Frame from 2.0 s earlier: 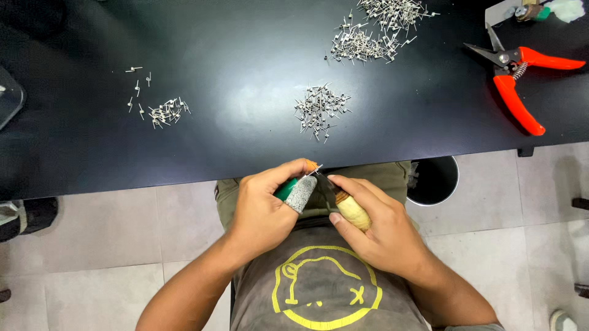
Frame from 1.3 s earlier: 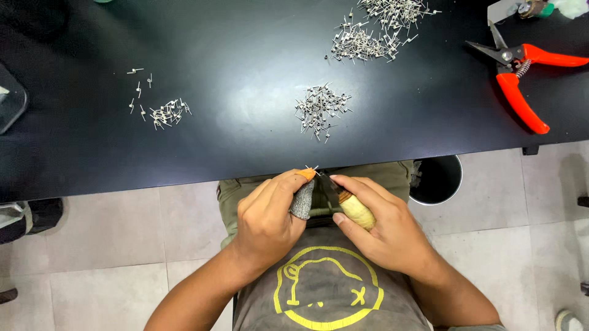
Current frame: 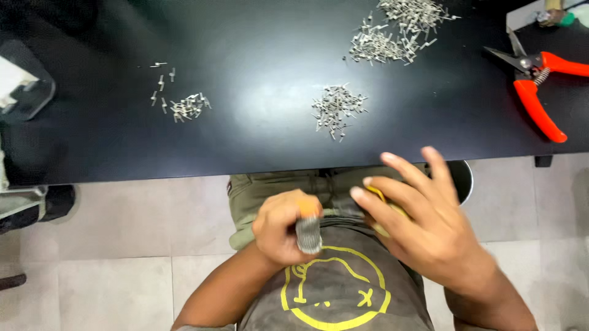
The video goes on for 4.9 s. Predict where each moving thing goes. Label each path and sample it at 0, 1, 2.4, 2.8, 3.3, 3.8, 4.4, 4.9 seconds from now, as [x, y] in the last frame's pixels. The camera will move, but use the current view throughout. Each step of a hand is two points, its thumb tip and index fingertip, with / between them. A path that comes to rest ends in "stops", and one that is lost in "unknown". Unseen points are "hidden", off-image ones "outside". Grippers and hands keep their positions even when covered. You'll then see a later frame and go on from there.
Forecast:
knife with yellow wrapped handle: [375, 208] [402, 190] [408, 172] [363, 207] [362, 202] [361, 205] [358, 204] [358, 200]
green-handled holding tool: hidden hidden [337, 204] [303, 188] stops
left hand: [318, 230]/[316, 215] [306, 270]/[298, 263] [334, 206]/[360, 184] [330, 183]/[333, 166] [329, 185]/[338, 167] [323, 186]/[338, 189] [318, 185]/[329, 169] [320, 186]/[332, 169]
right hand: [372, 210]/[358, 193] [380, 207]/[364, 200] [365, 187]/[379, 168] [350, 219]/[351, 181] [349, 214]/[349, 177] [351, 213]/[350, 180] [349, 215]/[350, 180] [349, 214]/[346, 177]

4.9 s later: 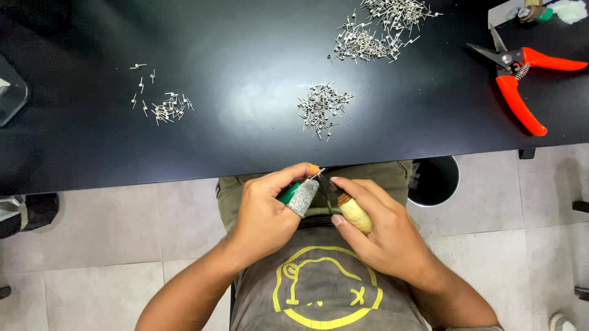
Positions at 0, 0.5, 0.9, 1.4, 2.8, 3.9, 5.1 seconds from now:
knife with yellow wrapped handle: [346, 202] [349, 202] [346, 206] [339, 208] [370, 136] [394, 175] [351, 207]
green-handled holding tool: [289, 193] [290, 198] [292, 201] hidden [174, 153] hidden [291, 190]
left hand: [307, 190]/[319, 173] [291, 188]/[309, 178] [310, 192]/[301, 170] [304, 183]/[304, 180] [195, 126]/[173, 118] [326, 190]/[344, 181] [316, 184]/[317, 166]
right hand: [337, 217]/[333, 179] [339, 218]/[335, 180] [339, 218]/[332, 185] [343, 215]/[333, 183] [351, 151]/[355, 124] [346, 181]/[362, 167] [333, 222]/[335, 181]

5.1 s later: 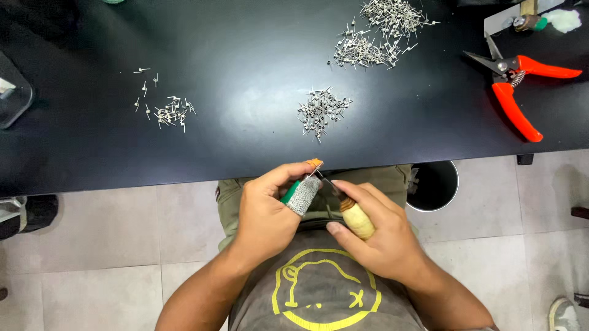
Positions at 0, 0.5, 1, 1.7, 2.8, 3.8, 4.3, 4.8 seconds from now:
knife with yellow wrapped handle: [350, 209] [348, 206] [346, 205] [343, 206] [348, 204] [366, 207] [364, 240] [420, 101]
green-handled holding tool: [291, 192] [295, 194] [286, 193] [285, 194] hidden hidden hidden [184, 161]
small metal pin piece: [315, 171] [322, 173] [318, 174] [318, 174] [316, 173] [309, 229] [304, 269] hidden
left hand: [316, 186]/[316, 169] [323, 188]/[325, 166] [307, 189]/[321, 186] [317, 185]/[322, 184] [292, 191]/[312, 181] [310, 240]/[302, 218] [293, 278]/[300, 277] [198, 144]/[191, 125]
right hand: [332, 224]/[334, 183] [338, 218]/[337, 183] [340, 214]/[334, 182] [335, 218]/[332, 182] [339, 219]/[334, 181] [367, 210]/[349, 197] [357, 243]/[333, 241] [382, 123]/[409, 69]

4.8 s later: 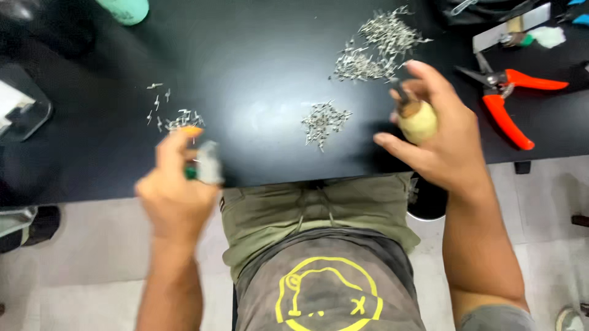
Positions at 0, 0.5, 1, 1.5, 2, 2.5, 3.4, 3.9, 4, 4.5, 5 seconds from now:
knife with yellow wrapped handle: [412, 112] [343, 130] [388, 132] [374, 111] [387, 128] [437, 139] [399, 182] [373, 190] [361, 198] [352, 211] [350, 210]
green-handled holding tool: [191, 170] [182, 155] [212, 176] [283, 200] [294, 204] hidden hidden hidden [303, 199] stops
small heap of metal pin pieces: [325, 123] [320, 126] [335, 130] stops
left hand: [205, 153]/[198, 136] [197, 138]/[180, 113] [232, 155]/[217, 137] [306, 192]/[305, 167] [320, 199]/[317, 177] [324, 194]/[348, 183] [325, 201]/[343, 188] [328, 194]/[340, 182] [325, 187]/[330, 174] [322, 191]/[329, 175] [290, 194]/[321, 170]
right hand: [378, 133]/[401, 84] [367, 138]/[341, 133] [386, 145]/[383, 132] [371, 130]/[370, 109] [382, 135]/[380, 127] [393, 162]/[409, 132] [355, 190]/[375, 174] [347, 200]/[362, 171] [343, 213]/[354, 169] [341, 222]/[340, 187] [341, 221]/[341, 186]

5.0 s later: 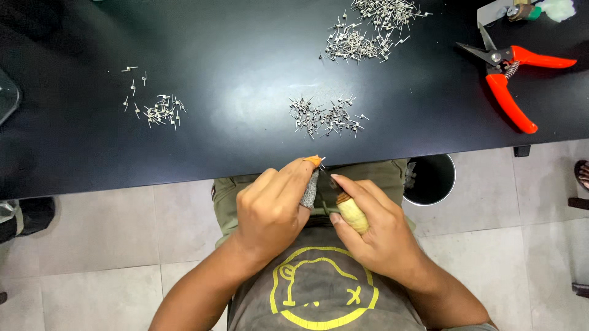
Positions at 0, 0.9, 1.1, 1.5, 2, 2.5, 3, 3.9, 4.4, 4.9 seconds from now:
knife with yellow wrapped handle: [345, 202] [347, 204] [349, 201] [345, 201] [350, 203] [347, 206] [342, 209] [373, 241] [464, 136] [368, 104]
green-handled holding tool: [290, 190] [289, 190] [286, 184] [290, 187] hidden hidden hidden hidden [229, 186] [152, 133]
small metal pin piece: [321, 162] [318, 170] [317, 163] [321, 171] [317, 167] hidden hidden [313, 258] hidden hidden
left hand: [281, 187]/[313, 162] [303, 185]/[317, 169] [312, 182]/[319, 164] [314, 185]/[323, 173] [299, 185]/[314, 176] [311, 182]/[309, 172] [302, 187]/[304, 181] [302, 275]/[303, 272] [243, 175]/[245, 162] [167, 120]/[151, 95]
right hand: [336, 214]/[335, 177] [336, 215]/[335, 179] [339, 215]/[336, 177] [336, 217]/[332, 179] [339, 219]/[334, 179] [339, 218]/[332, 183] [347, 208]/[336, 181] [373, 248]/[349, 236] [414, 149]/[446, 106] [368, 117]/[366, 102]

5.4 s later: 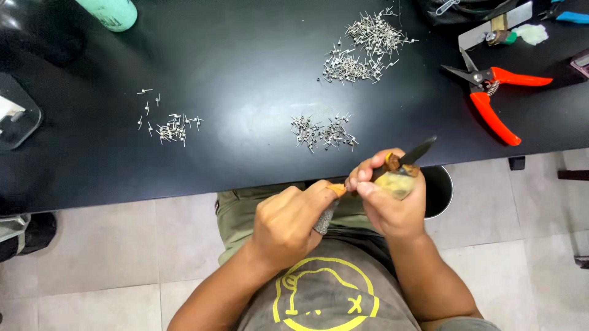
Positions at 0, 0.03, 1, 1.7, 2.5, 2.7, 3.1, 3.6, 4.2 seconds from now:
knife with yellow wrapped handle: [399, 174] [399, 176] [345, 211] stops
green-handled holding tool: [208, 165] [211, 167] [293, 198] hidden hidden hidden [288, 193] [287, 195] [290, 205]
left hand: [321, 198]/[338, 188] [323, 199]/[341, 189] [313, 193]/[319, 175] [287, 187]/[313, 170] [313, 189]/[322, 178] [292, 198]/[316, 179] [308, 188]/[313, 175] [305, 191]/[309, 175] [304, 201]/[302, 179]
right hand: [358, 186]/[374, 163] [358, 188]/[373, 167] [334, 223]/[333, 188] [337, 218]/[336, 184] [335, 217]/[332, 185] [336, 219]/[335, 185] [337, 223]/[332, 188] stops

